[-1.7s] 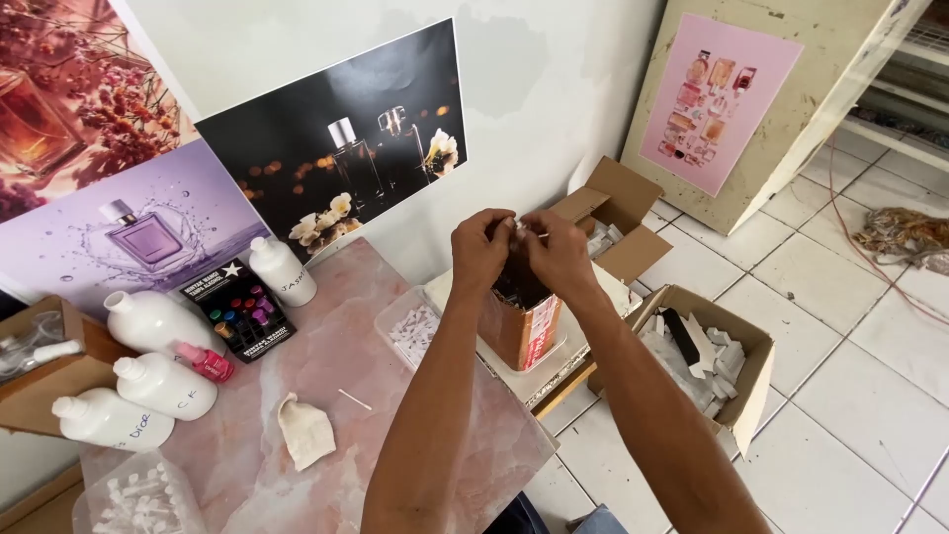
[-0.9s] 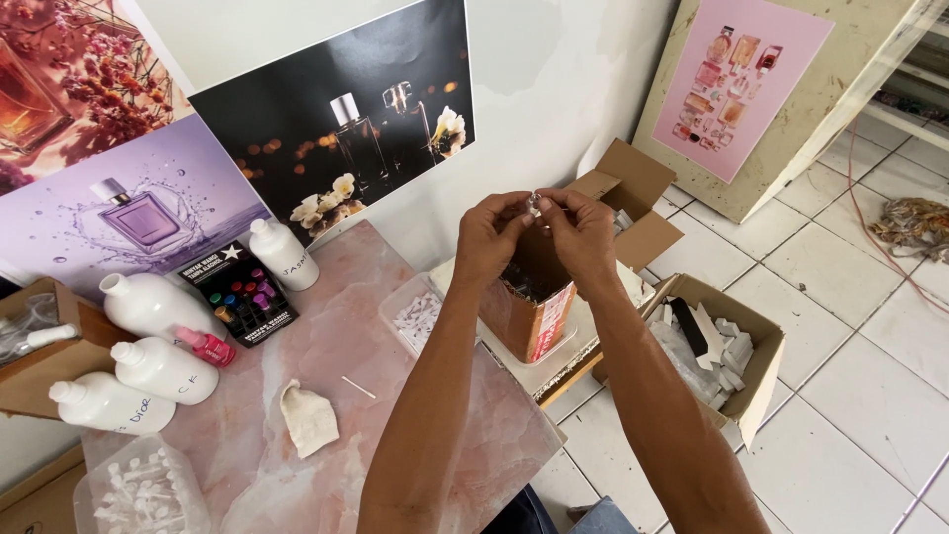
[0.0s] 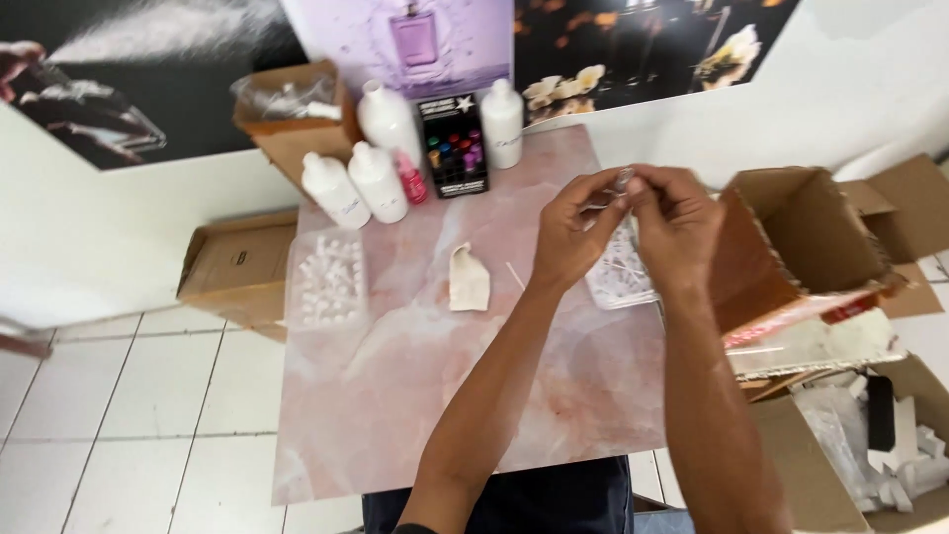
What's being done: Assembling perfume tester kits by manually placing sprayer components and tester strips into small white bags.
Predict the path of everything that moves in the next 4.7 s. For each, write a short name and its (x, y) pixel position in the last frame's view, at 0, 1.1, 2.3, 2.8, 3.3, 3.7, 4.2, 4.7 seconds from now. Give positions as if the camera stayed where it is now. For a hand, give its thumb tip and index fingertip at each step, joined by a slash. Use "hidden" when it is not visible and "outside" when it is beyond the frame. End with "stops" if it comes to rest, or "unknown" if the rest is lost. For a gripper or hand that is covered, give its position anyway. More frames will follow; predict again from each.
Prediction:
small clear glass vial: (618, 185) (399, 281) (395, 244) (395, 228) (402, 227) (399, 234) (406, 232) (414, 230)
white cloth: (469, 280) (431, 277) (426, 252) (435, 221) (418, 239) (418, 254) (420, 246) (424, 239)
left hand: (627, 199)/(621, 170) (410, 283)/(397, 274) (402, 247)/(392, 237) (401, 233)/(389, 223) (409, 233)/(398, 224) (404, 233)/(396, 219) (416, 236)/(411, 224) (419, 233)/(412, 218)
right hand: (638, 178)/(637, 166) (433, 293)/(434, 283) (432, 238)/(445, 231) (442, 213)/(456, 221) (454, 216)/(415, 228) (413, 237)/(414, 232) (417, 231)/(420, 223) (421, 218)/(416, 219)

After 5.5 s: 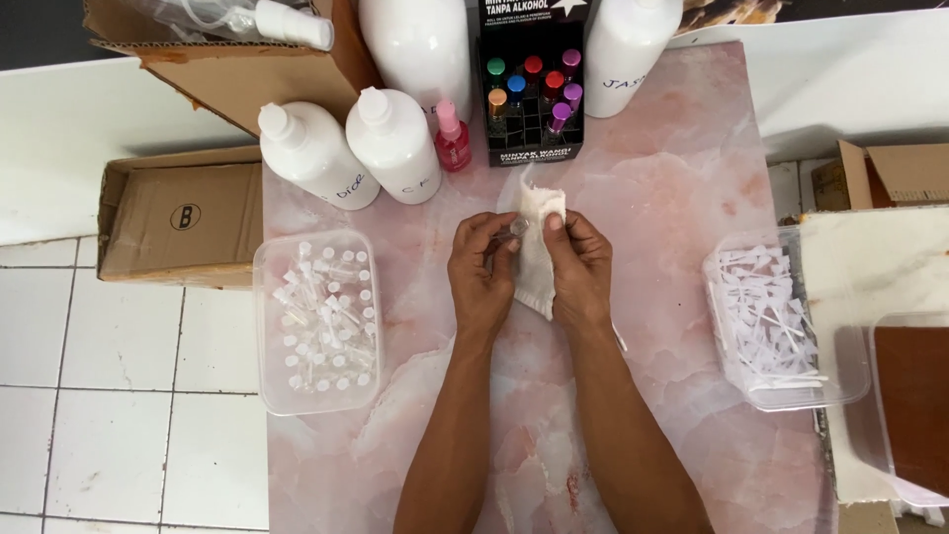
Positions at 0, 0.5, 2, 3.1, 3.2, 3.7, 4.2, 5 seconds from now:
white cloth: (538, 248) (527, 256) (523, 262) (526, 244) (525, 250) (536, 241) (513, 241) (507, 235)
left hand: (511, 238)/(513, 213) (519, 241)/(523, 217) (519, 236)/(500, 209) (523, 234)/(507, 213) (505, 227)/(495, 204) (503, 227)/(498, 210) (503, 229)/(502, 210) (512, 228)/(507, 221)
right hand: (553, 213)/(542, 219) (540, 221)/(537, 216) (522, 226)/(524, 223) (542, 219)/(528, 213) (546, 215)/(533, 209) (625, 210)/(559, 205) (521, 237)/(523, 207) (530, 222)/(527, 213)

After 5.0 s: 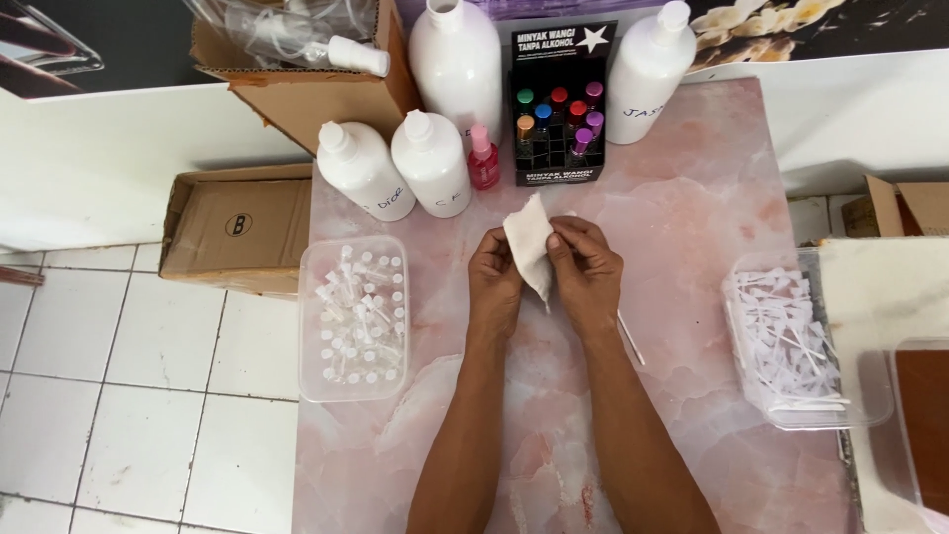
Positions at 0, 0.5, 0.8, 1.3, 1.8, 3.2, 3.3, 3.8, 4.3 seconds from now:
white cloth: (529, 246) (531, 251) (521, 265) (538, 248) (535, 236) (547, 263) stops
left hand: (534, 240)/(529, 234) (539, 246)/(542, 238) (510, 248)/(535, 245) (548, 249)/(539, 236) (544, 247)/(537, 225) (545, 250)/(533, 233) (547, 249)/(535, 232) (548, 251)/(548, 233) (542, 243)/(535, 216)
right hand: (550, 235)/(548, 226) (550, 234)/(549, 226) (531, 250)/(533, 232) (558, 233)/(553, 228) (553, 238)/(548, 219) (545, 243)/(541, 242) stops

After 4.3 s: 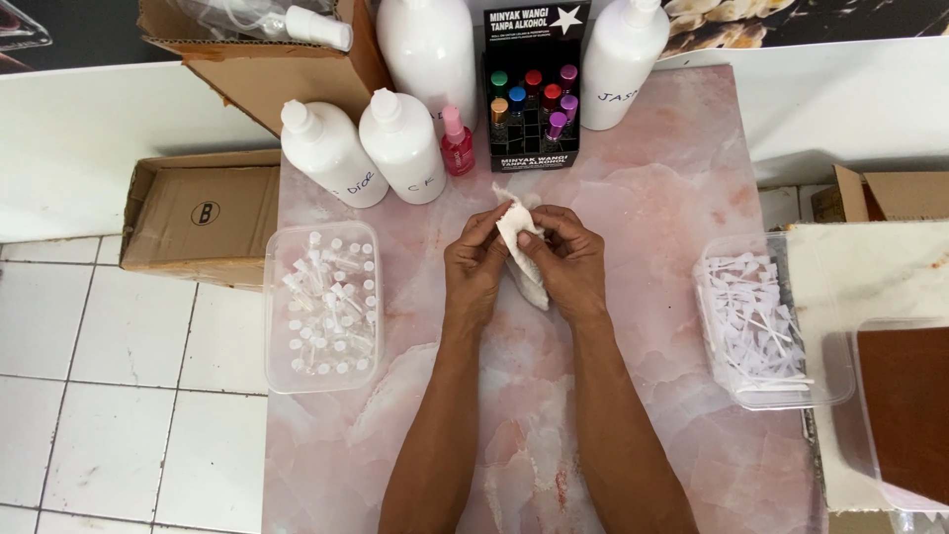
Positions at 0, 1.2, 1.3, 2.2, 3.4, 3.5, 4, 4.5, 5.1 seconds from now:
white cloth: (520, 245) (512, 253) (517, 253) (508, 252) (510, 254) (511, 257) (516, 255) (514, 248) (490, 241)
left hand: (515, 229)/(508, 202) (502, 228)/(493, 221) (500, 228)/(492, 222) (494, 233)/(517, 250) (505, 230)/(507, 210) (504, 229)/(508, 206) (522, 242)/(520, 227) (535, 249)/(516, 207) (508, 229)/(491, 209)
right hand: (516, 234)/(524, 215) (496, 251)/(513, 221) (511, 239)/(515, 225) (516, 237)/(511, 223) (524, 232)/(513, 216) (515, 237)/(509, 227) (537, 221)/(527, 219) (529, 221)/(533, 213) (505, 230)/(507, 206)

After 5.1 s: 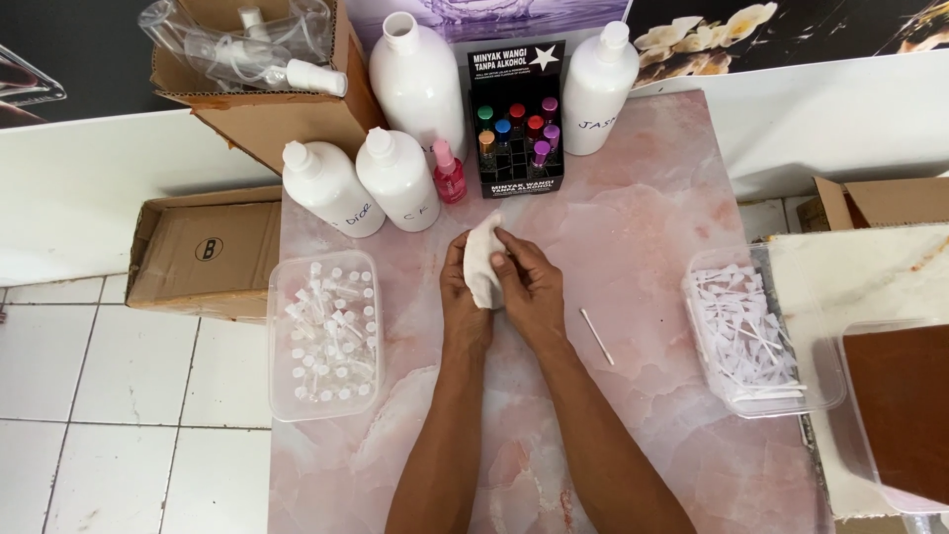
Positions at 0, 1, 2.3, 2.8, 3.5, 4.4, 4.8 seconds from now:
white cloth: (482, 263) (520, 284) (523, 291) (515, 297) (528, 287) (507, 273) (508, 269)
left hand: (499, 251)/(482, 233) (492, 259)/(492, 236) (513, 263)/(509, 247) (489, 245)/(504, 248) (518, 268)/(515, 249) (509, 259)/(493, 238) (493, 239)/(497, 242)
right hand: (496, 252)/(497, 229) (534, 256)/(532, 243) (527, 245)/(519, 240) (518, 259)/(509, 244) (537, 246)/(529, 247) (517, 243)/(507, 231) (509, 256)/(503, 240)

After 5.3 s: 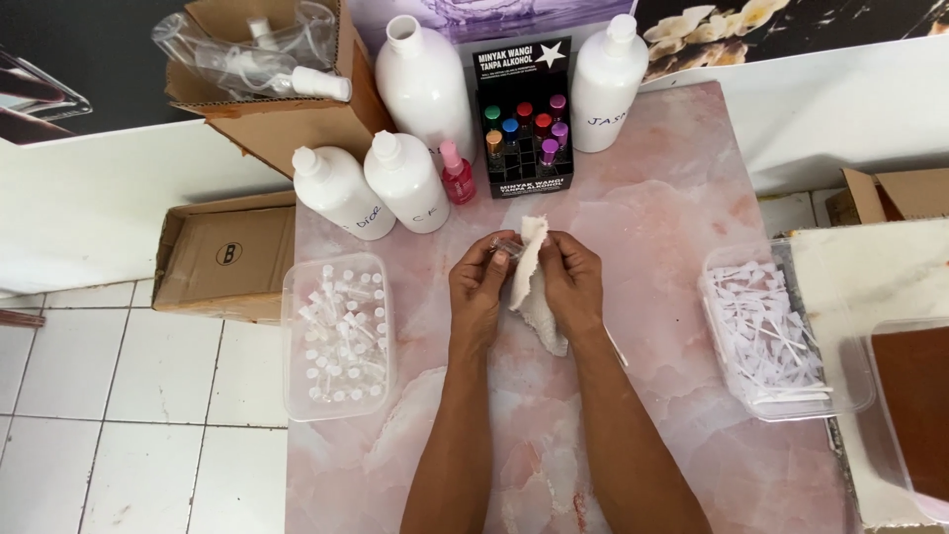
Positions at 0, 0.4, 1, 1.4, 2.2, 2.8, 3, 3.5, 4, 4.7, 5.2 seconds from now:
white cloth: (531, 282) (521, 289) (524, 294) (516, 303) (518, 277) (495, 259) (501, 255) (514, 262) (517, 280) (551, 256) (509, 260)
left hand: (508, 248)/(512, 230) (516, 263)/(504, 243) (507, 252)/(509, 242) (499, 243)/(503, 247) (520, 261)/(511, 234) (498, 256)/(483, 234) (494, 250)/(496, 239) (489, 252)/(506, 258) (502, 245)/(504, 245) (477, 239)/(476, 242) (495, 244)/(493, 228)
right hand: (551, 240)/(532, 245) (516, 251)/(512, 234) (528, 253)/(522, 245) (517, 260)/(506, 243) (516, 250)/(513, 245) (497, 272)/(494, 237) (512, 260)/(504, 233) (506, 265)/(502, 245) (519, 253)/(502, 248) (581, 226)/(563, 221) (512, 255)/(515, 238)

